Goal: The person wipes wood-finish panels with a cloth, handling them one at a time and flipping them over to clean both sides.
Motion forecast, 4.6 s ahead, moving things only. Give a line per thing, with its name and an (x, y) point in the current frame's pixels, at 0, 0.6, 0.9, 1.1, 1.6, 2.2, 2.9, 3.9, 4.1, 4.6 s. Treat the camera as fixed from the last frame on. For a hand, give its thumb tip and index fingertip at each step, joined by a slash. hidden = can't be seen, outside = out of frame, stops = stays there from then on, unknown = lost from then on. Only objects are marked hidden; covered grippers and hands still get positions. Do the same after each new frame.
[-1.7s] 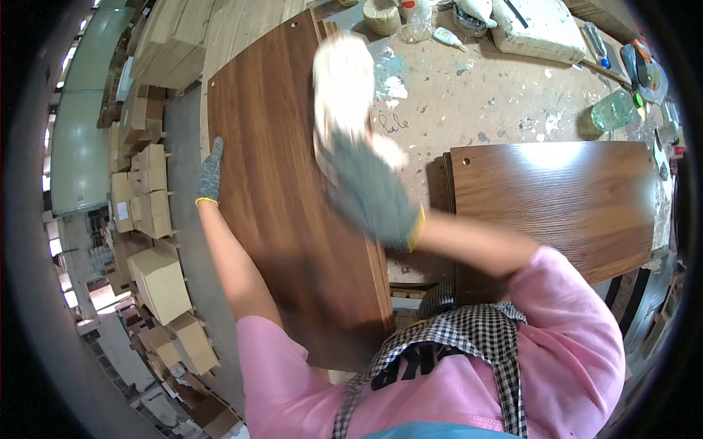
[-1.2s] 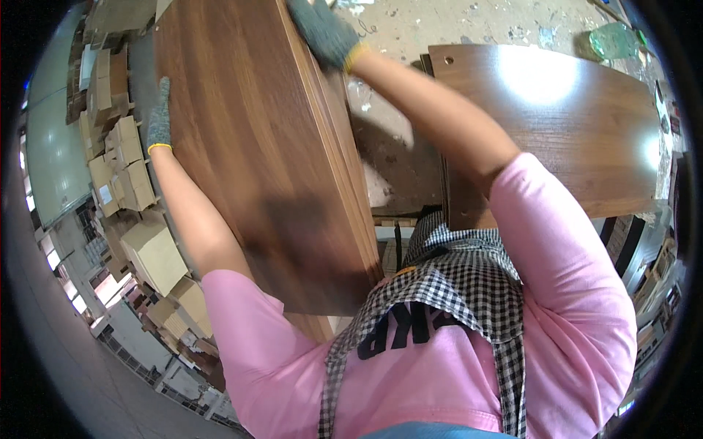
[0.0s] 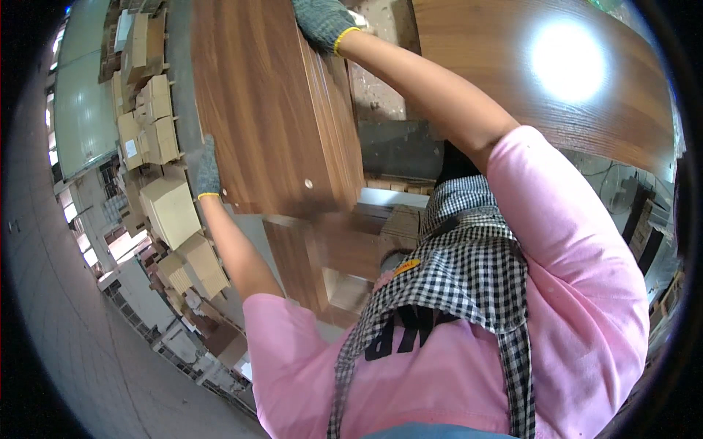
cream wiping cloth: (358, 22) (492, 202) (610, 33) (426, 13) (495, 56) hidden hidden hidden hidden hidden
walnut-finish panel: (255, 99) (240, 85) (230, 65) stops
walnut-finish panel: (549, 71) (549, 71) (549, 71) (549, 71) (549, 71) (549, 71) (553, 74) (536, 72) (550, 69) (632, 79)
left hand: (210, 141)/(211, 144) (201, 158)/(189, 158) (282, 216)/(273, 201) (324, 220)/(315, 203) (404, 103)/(383, 82) (422, 78)/(388, 64) (389, 93)/(367, 85) (383, 78)/(364, 71) (427, 55)/(388, 44) (657, 131)/(650, 102)
right hand: (290, 27)/(301, 6) (478, 190)/(444, 139) (587, 51)/(598, 34) (437, 66)/(432, 45) (476, 104)/(466, 81) (593, 60)/(593, 44) unknown

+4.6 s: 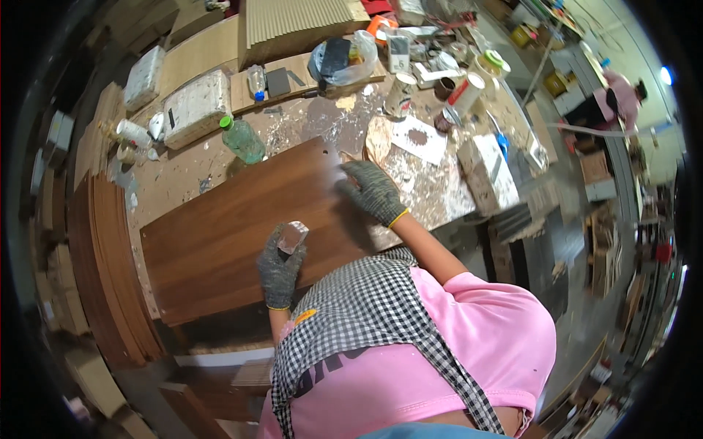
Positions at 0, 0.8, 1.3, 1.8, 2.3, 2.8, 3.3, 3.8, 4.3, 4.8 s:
putty-stained flat scraper: (292, 237) (326, 228) (334, 218) (360, 143) (382, 118) (402, 114) (393, 128) (361, 185) stops
white labelled can: (400, 94) (380, 72) (336, 112) (336, 112) (336, 112) (336, 112) (336, 112) (335, 112) (375, 78) (394, 96)
small putty spatula: hidden hidden hidden (398, 99) (420, 101) (424, 115) (410, 97) hidden hidden hidden
left hand: (303, 246)/(285, 228) (338, 233)/(312, 227) (344, 228)/(323, 220) (366, 154)/(346, 140) (390, 126)/(371, 111) (406, 125)/(386, 104) (397, 137)/(374, 118) (374, 193)/(344, 180) (370, 197)/(342, 185) (368, 195)/(342, 184)
right hand: (342, 185)/(344, 167) (370, 84)/(375, 59) (385, 85)/(389, 77) (412, 92)/(416, 93) (436, 104)/(434, 103) (439, 120)/(436, 120) (425, 104)/(425, 102) (343, 106)/(345, 89) (372, 76)/(378, 60) (391, 84)/(400, 65)

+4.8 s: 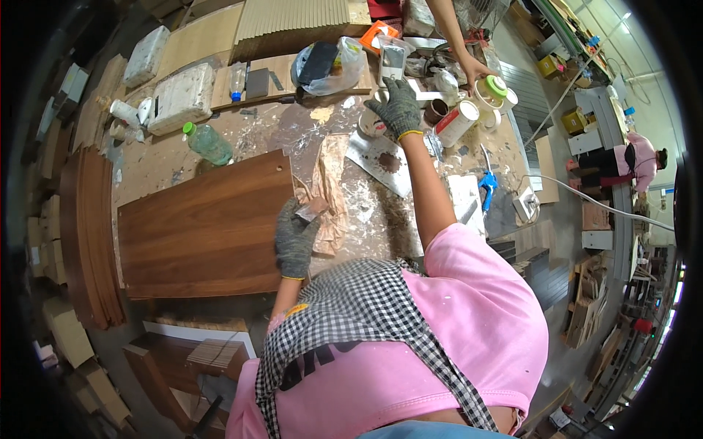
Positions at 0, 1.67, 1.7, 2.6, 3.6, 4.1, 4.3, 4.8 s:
walnut-finish panel: (207, 230) (207, 230) (207, 230) (217, 224) (224, 229) (236, 214) (258, 211) (247, 211)
putty-stained flat scraper: (312, 210) (422, 155) (413, 153) (373, 171) (393, 165) (327, 311) (299, 328) (297, 287)
left hand: (320, 219)/(297, 202) (148, 292)/(141, 289) (142, 294)/(134, 292) (132, 287)/(134, 283) (130, 290)/(125, 287) (162, 193)/(160, 178) (204, 165)/(206, 156) (225, 156)/(224, 149)
right hand: (373, 101)/(389, 81) (428, 151)/(423, 152) (427, 155)/(415, 153) (370, 179)/(362, 173) (405, 163)/(389, 174) (332, 320)/(326, 307) (305, 338)/(297, 324) (298, 300)/(303, 288)

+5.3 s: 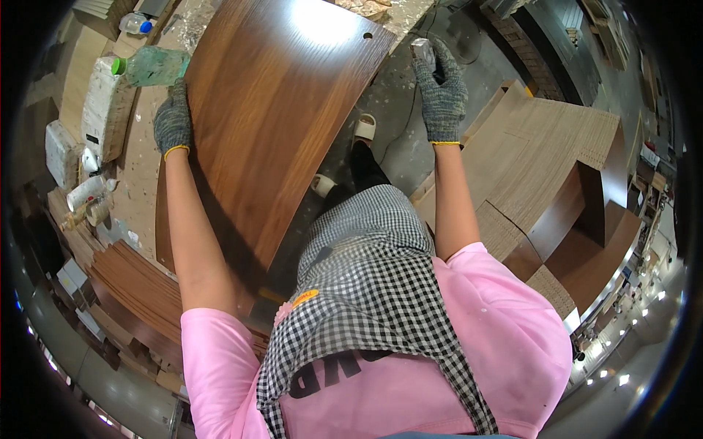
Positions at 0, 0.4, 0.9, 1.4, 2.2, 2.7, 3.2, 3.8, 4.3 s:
walnut-finish panel: (264, 121) (264, 122) (266, 122) (274, 125) (280, 115) (272, 113) (253, 126) (250, 134) (248, 136)
putty-stained flat scraper: (422, 50) (418, 40) (436, 39) outside outside outside (408, 35) (400, 55) (400, 51)
left hand: (183, 86)/(178, 94) (183, 87)/(177, 92) (186, 88)/(179, 95) (181, 110)/(178, 103) (186, 95)/(185, 108) (179, 84)/(178, 92) (184, 211)/(172, 208) (186, 242)/(173, 250) (186, 243)/(173, 250)
right hand: (421, 59)/(433, 47) (416, 52)/(429, 31) (453, 38)/(432, 33) outside outside outside (412, 50)/(425, 28) (400, 68)/(412, 47) (402, 69)/(414, 44)

